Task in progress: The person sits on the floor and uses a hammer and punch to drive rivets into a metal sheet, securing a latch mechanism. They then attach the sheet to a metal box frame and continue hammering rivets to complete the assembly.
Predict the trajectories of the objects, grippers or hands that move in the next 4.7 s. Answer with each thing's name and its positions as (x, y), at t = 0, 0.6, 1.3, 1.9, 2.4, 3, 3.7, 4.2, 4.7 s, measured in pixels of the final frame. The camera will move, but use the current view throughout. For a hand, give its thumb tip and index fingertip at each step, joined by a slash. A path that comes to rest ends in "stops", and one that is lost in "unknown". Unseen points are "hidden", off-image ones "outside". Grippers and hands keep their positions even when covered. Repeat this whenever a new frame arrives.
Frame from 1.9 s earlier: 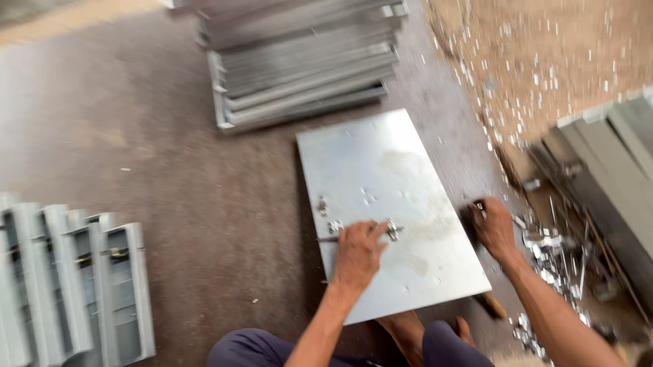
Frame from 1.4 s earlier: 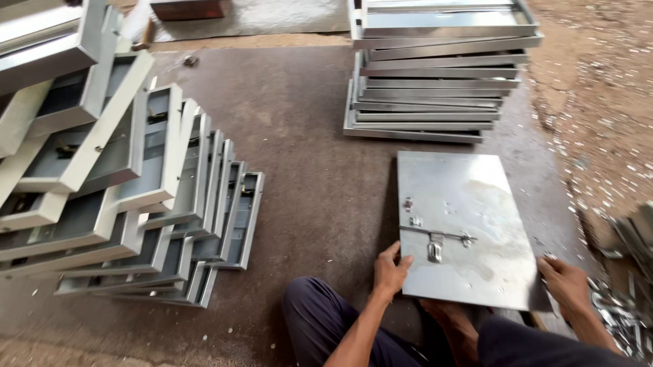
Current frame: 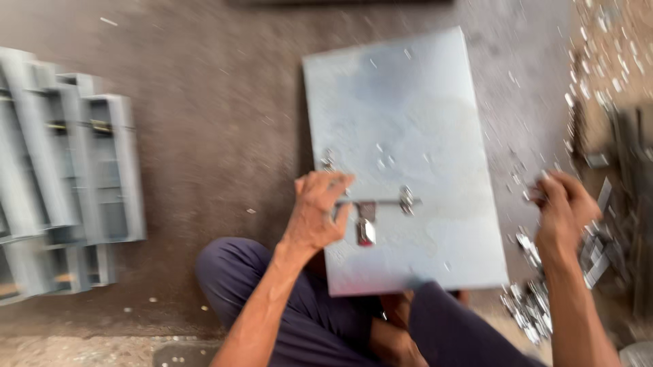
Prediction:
sliding latch bolt with hasp: (367, 209) (367, 209) (367, 209) (367, 209) (367, 209) (367, 209) (367, 209) (394, 191) (387, 160)
left hand: (350, 209)/(354, 184) (298, 212)/(295, 201) (296, 231)/(295, 228) (296, 226)/(297, 223) (298, 221)/(298, 218) (297, 221)/(296, 218) (339, 232)/(341, 219) (430, 185)/(445, 180) (432, 154)/(436, 151)
right hand: (549, 180)/(544, 176) (449, 177)/(447, 170) (434, 184)/(433, 171) (407, 189)/(405, 176) (407, 189)/(404, 178) (493, 144)/(486, 138) (499, 174)/(499, 168) (529, 194)/(529, 194) (528, 204)/(529, 199)

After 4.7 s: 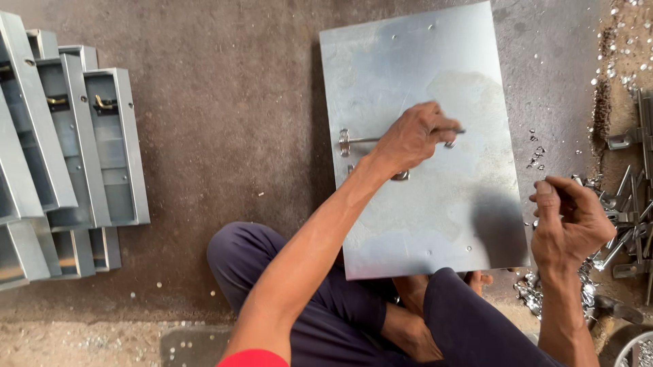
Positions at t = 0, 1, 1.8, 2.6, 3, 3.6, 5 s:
galvanized metal box lid: (421, 143) (421, 143) (421, 143) (421, 143) (421, 143) (446, 129) (385, 132)
sliding latch bolt with hasp: (402, 143) (370, 143) (373, 141) (376, 138) (374, 134) (410, 92) (428, 202)
left hand: (449, 137)/(453, 134) (394, 138)/(395, 134) (404, 136)/(405, 128) (402, 133)/(407, 126) (397, 129)/(400, 119) (419, 192)/(383, 95) (352, 167)/(367, 154)
right hand: (548, 188)/(548, 184) (404, 123)/(404, 121) (424, 134)/(420, 128) (413, 136)/(434, 110) (412, 136)/(425, 117) (450, 102)/(445, 80) (413, 186)/(414, 170)

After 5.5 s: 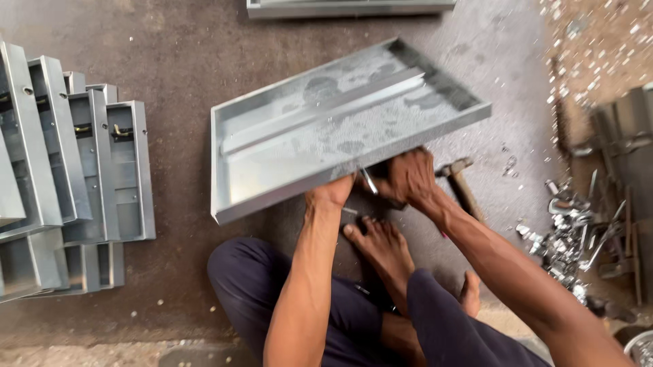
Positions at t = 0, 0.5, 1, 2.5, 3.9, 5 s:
galvanized metal box lid: (342, 127) (348, 143) (352, 154) (352, 147) (393, 142) (388, 127)
sliding latch bolt with hasp: (368, 181) (385, 232) (391, 240) (389, 232) (414, 219) (422, 206)
wooden-handled ball-peen hammer: (464, 194) (481, 222) (539, 262) (442, 182) (456, 172) (494, 253)
left hand: (307, 150)/(325, 132) (337, 183)/(352, 174) (345, 189)/(357, 182) (345, 180)/(350, 175) (378, 203)/(410, 168) (382, 189)/(385, 183)
right hand: (366, 178)/(391, 150) (461, 213)/(490, 199) (550, 303)/(552, 289) (445, 231)/(459, 228) (451, 222)/(448, 225) (510, 286)/(518, 299)

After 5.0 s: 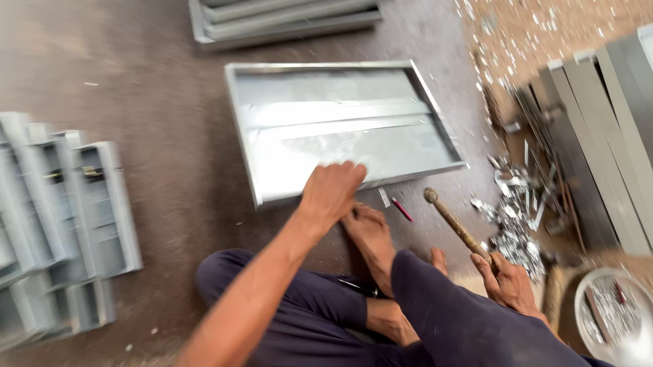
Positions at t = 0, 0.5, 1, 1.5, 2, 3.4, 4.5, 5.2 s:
galvanized metal box lid: (342, 131) outside outside outside outside hidden hidden hidden
metal box lid with white stain: hidden hidden hidden hidden outside (329, 146) (334, 155) (334, 155)
wooden-handled ball-peen hammer: (461, 230) (420, 175) (428, 183) (428, 183) (428, 183) (453, 214) (462, 234) (483, 275)
small chrome latch guide bracket: hidden hidden hidden hidden hidden hidden (428, 216) (441, 207)
right hand: (478, 257)/(488, 268) (422, 177)/(424, 168) (456, 178)/(458, 165) (375, 205)/(372, 187) (352, 213)/(351, 192) (455, 198)/(463, 191) (470, 263)/(474, 250) (483, 302)/(485, 296)

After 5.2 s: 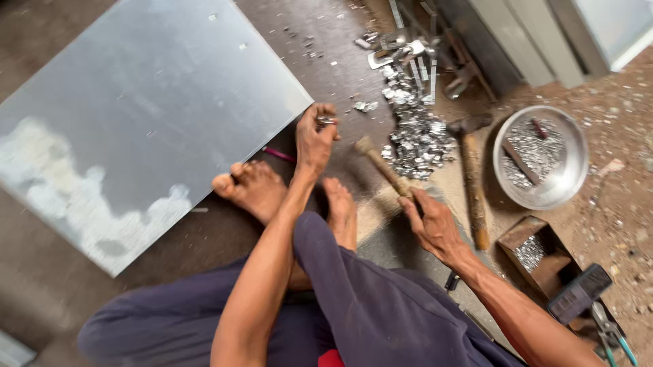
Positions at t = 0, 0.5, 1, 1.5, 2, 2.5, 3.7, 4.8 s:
sliding latch bolt with hasp: hidden hidden hidden (317, 73) (233, 117) (297, 105) (314, 100) (278, 186)
small chrome latch guide bracket: (326, 120) (342, 133) (195, 133) (204, 137) (201, 142) (225, 137) (250, 126) (258, 149)
small chrome latch guide bracket: hidden hidden hidden (171, 133) (156, 142) stops
left hand: (337, 125)/(338, 112) (346, 114)/(354, 116) (204, 125)/(180, 100) (174, 134)/(172, 125) (196, 150)/(186, 136) (221, 139)/(220, 125) (250, 139)/(249, 138) (206, 162)/(194, 140)
right hand: (404, 204)/(408, 194) (384, 96)/(380, 93) (436, 31)/(441, 34) (334, 99)/(324, 104) (253, 141)/(243, 151) (312, 123)/(313, 131) (330, 126)/(318, 127) (301, 172)/(294, 181)

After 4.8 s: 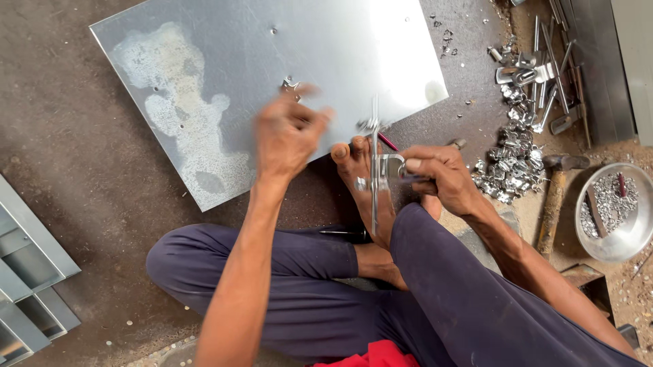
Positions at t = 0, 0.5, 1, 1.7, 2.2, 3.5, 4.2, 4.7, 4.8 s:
sliding latch bolt with hasp: (382, 168) (343, 83) (332, 91) (320, 125) stops
pink marking pen: (388, 142) (388, 142) (388, 142) (388, 142) (388, 142) (394, 130) (343, 138) stops
small chrome latch guide bracket: (369, 125) (363, 27) (359, 49) (302, 87) (299, 87) (301, 80) stops
small chrome latch guide bracket: (292, 87) (312, 91) (309, 102) (319, 142) stops
left hand: (325, 123)/(318, 97) (323, 105)/(301, 86) (324, 157)/(330, 148) (313, 152)/(310, 142) (305, 96)/(285, 81) (325, 131)/(291, 65) (323, 124)/(294, 64) stops
right hand: (415, 161)/(398, 168) (376, 102)/(353, 92) (355, 113)/(337, 103) (349, 132)/(325, 113) (354, 128)/(329, 114) (387, 132)/(388, 119) (350, 140)/(342, 130) (345, 142)/(339, 130) (344, 142)/(338, 130)

